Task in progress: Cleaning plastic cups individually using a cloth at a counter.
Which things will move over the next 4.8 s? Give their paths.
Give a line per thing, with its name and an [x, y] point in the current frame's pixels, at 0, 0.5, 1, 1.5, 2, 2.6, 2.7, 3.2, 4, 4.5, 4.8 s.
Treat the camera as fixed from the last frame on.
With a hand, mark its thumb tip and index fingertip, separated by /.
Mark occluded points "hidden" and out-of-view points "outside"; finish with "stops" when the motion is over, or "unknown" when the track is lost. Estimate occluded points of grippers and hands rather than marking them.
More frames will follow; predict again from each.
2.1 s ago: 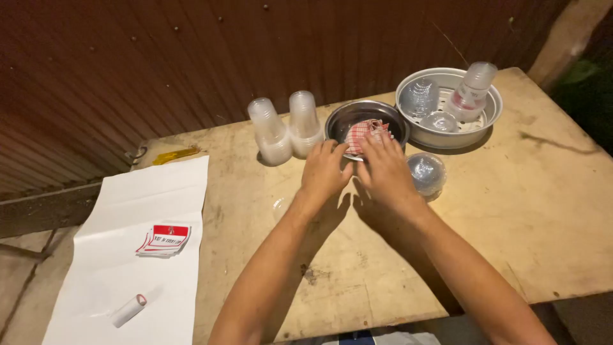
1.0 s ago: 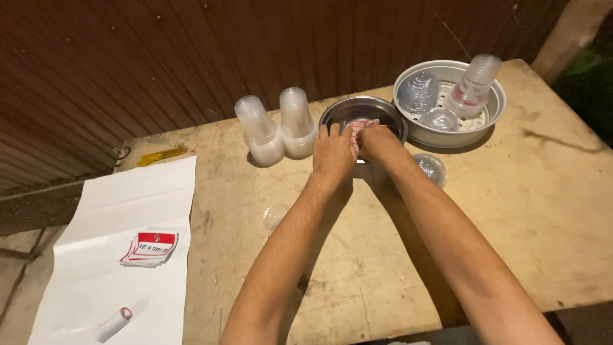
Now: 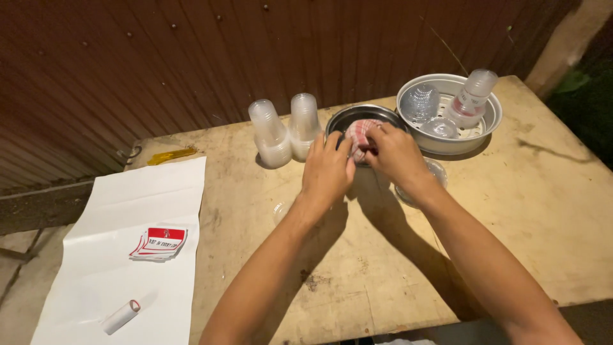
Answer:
red and white checkered cloth: [361, 136] [344, 187] [338, 194] [338, 191] [341, 189] [330, 204] [326, 205] [317, 208] [333, 201] [315, 210] [319, 207]
clear plastic cup: [284, 213] [290, 215] [296, 216] [303, 218] [292, 204] [293, 211] [294, 211] [307, 210] stops
left hand: [351, 161]/[349, 142] [331, 218]/[331, 195] [308, 219]/[305, 197] [304, 214]/[303, 193] [284, 208]/[283, 186] [272, 217]/[273, 196] [273, 217]/[274, 196] [291, 219]/[293, 200] [284, 218]/[282, 200] [293, 219]/[291, 201] [290, 219]/[287, 202]
right hand: [368, 154]/[370, 138] [351, 207]/[351, 192] [347, 211]/[344, 196] [347, 207]/[345, 193] [353, 207]/[349, 191] [351, 219]/[338, 205] [349, 219]/[334, 207] [328, 213]/[320, 207] [351, 206]/[345, 196] [330, 211]/[327, 204] [334, 210]/[330, 202]

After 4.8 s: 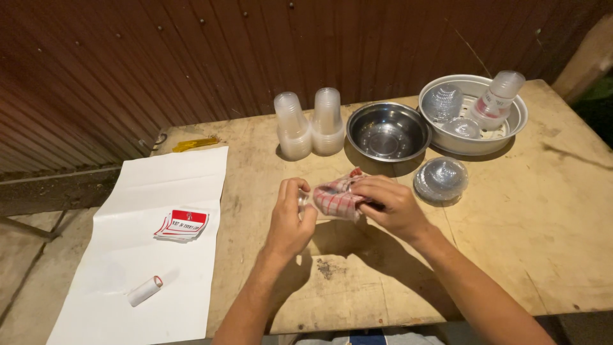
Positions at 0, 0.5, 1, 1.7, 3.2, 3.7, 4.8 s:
red and white checkered cloth: [340, 196] [346, 196] [332, 200] [340, 186] [191, 200] [192, 169] [212, 166]
clear plastic cup: [325, 200] [320, 201] [328, 200] [311, 196] [179, 212] [196, 206] [211, 200]
left hand: [310, 207]/[308, 190] [308, 206]/[306, 190] [312, 205]/[312, 190] [293, 199]/[294, 182] [168, 212]/[162, 196] [180, 208]/[175, 192] [198, 202]/[193, 187]
right hand: [355, 200]/[351, 192] [361, 201]/[356, 194] [341, 204]/[342, 197] [356, 190]/[350, 182] [213, 212]/[199, 210] [211, 172]/[197, 167] [232, 172]/[216, 165]

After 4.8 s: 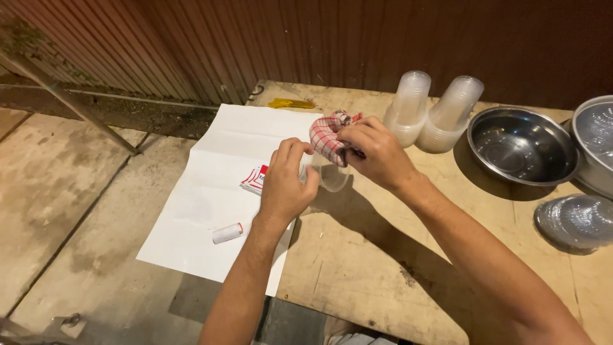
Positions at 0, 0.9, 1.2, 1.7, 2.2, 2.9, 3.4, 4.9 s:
red and white checkered cloth: [331, 137] [339, 140] [340, 147] [342, 147] [347, 152] [430, 177] [483, 195] [512, 208]
clear plastic cup: [324, 172] [334, 174] [331, 171] [332, 173] [334, 174] [412, 205] [464, 225] [443, 208]
left hand: [310, 170]/[311, 154] [319, 173]/[321, 157] [317, 172]/[319, 154] [319, 174]/[320, 156] [321, 175]/[322, 157] [399, 204]/[408, 186] [447, 221]/[458, 207] [443, 240]/[436, 194]
right hand: [347, 148]/[338, 138] [354, 151]/[345, 141] [351, 164]/[342, 155] [357, 162]/[347, 151] [358, 171]/[349, 161] [444, 195]/[439, 183] [490, 218]/[494, 204] [503, 234]/[509, 226]

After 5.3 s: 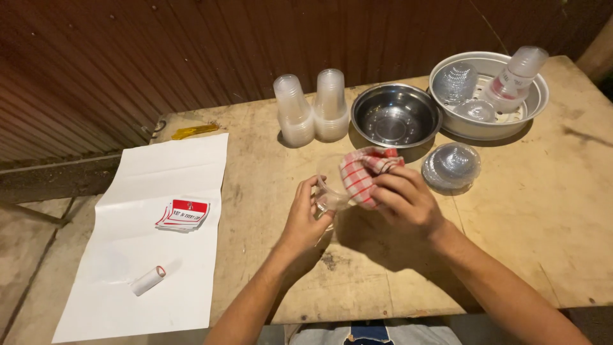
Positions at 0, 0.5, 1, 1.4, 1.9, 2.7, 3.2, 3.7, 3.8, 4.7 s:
red and white checkered cloth: [366, 174] [356, 189] [369, 175] [360, 182] [359, 186] [366, 189] [372, 167] [367, 179] [366, 176] [355, 177]
clear plastic cup: [334, 186] [331, 188] [332, 189] [330, 191] [332, 191] [334, 192] [334, 192] [331, 192] [330, 193] [319, 193]
left hand: [334, 212]/[325, 178] [337, 215]/[324, 180] [337, 217]/[322, 182] [334, 216]/[322, 182] [337, 216]/[325, 182] [338, 216]/[326, 182] [336, 219]/[327, 183] [336, 219]/[324, 184] [334, 220]/[323, 183] [316, 221]/[309, 181]
right hand: [370, 198]/[370, 190] [359, 218]/[358, 211] [369, 201]/[373, 192] [360, 207]/[362, 202] [358, 212]/[358, 206] [361, 214]/[368, 209] [369, 192]/[378, 187] [365, 201]/[372, 200] [365, 196]/[372, 196] [353, 200]/[361, 195]

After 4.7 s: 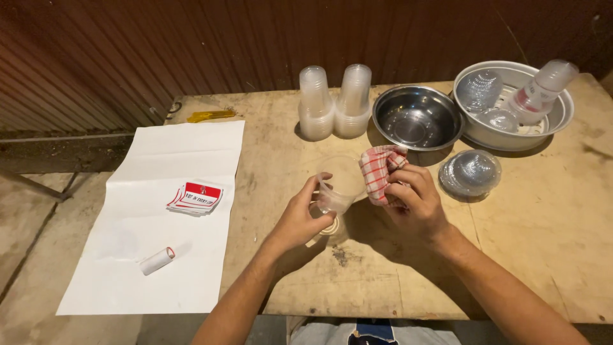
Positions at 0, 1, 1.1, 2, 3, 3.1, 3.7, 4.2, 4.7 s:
red and white checkered cloth: [381, 172] [366, 189] [361, 193] [368, 187] [414, 126] [412, 128] [412, 126] [418, 122] [418, 122]
clear plastic cup: [339, 186] [322, 201] [325, 203] stops
left hand: [334, 213]/[330, 173] [325, 217]/[326, 179] [326, 219]/[328, 183] [346, 206]/[345, 179] [405, 135]/[406, 120] [405, 135]/[404, 121] [400, 137]/[400, 123] [383, 179]/[383, 156] [359, 200]/[359, 175]
right hand: [377, 195]/[386, 190] [369, 207]/[368, 202] [368, 210]/[365, 203] [375, 208]/[369, 200] [413, 137]/[415, 122] [412, 141]/[412, 124] [408, 132]/[411, 120] [388, 173]/[386, 156] [378, 193]/[375, 172]

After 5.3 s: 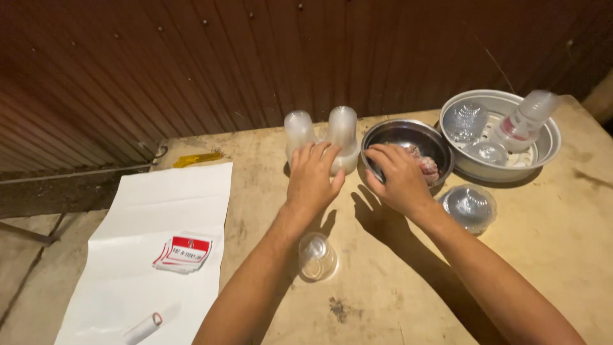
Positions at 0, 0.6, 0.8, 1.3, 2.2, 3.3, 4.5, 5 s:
red and white checkered cloth: [422, 166] [422, 166] [422, 166] [422, 166] [422, 166] [422, 166] [398, 156] [407, 177]
clear plastic cup: [342, 127] [342, 127] [344, 128] [344, 127] [341, 109] [358, 212] [367, 208] [367, 207]
left hand: [343, 171]/[340, 147] [350, 132]/[342, 109] [351, 130]/[343, 112] [351, 129]/[343, 114] [330, 121]/[322, 88] [333, 230]/[331, 196] [343, 223]/[340, 189] [342, 224]/[336, 191]
right hand: [365, 171]/[364, 153] [361, 127]/[360, 108] [360, 126]/[360, 107] [360, 128]/[361, 110] [373, 128]/[371, 106] [396, 211]/[394, 192] [401, 163]/[405, 153] [418, 196]/[421, 178]

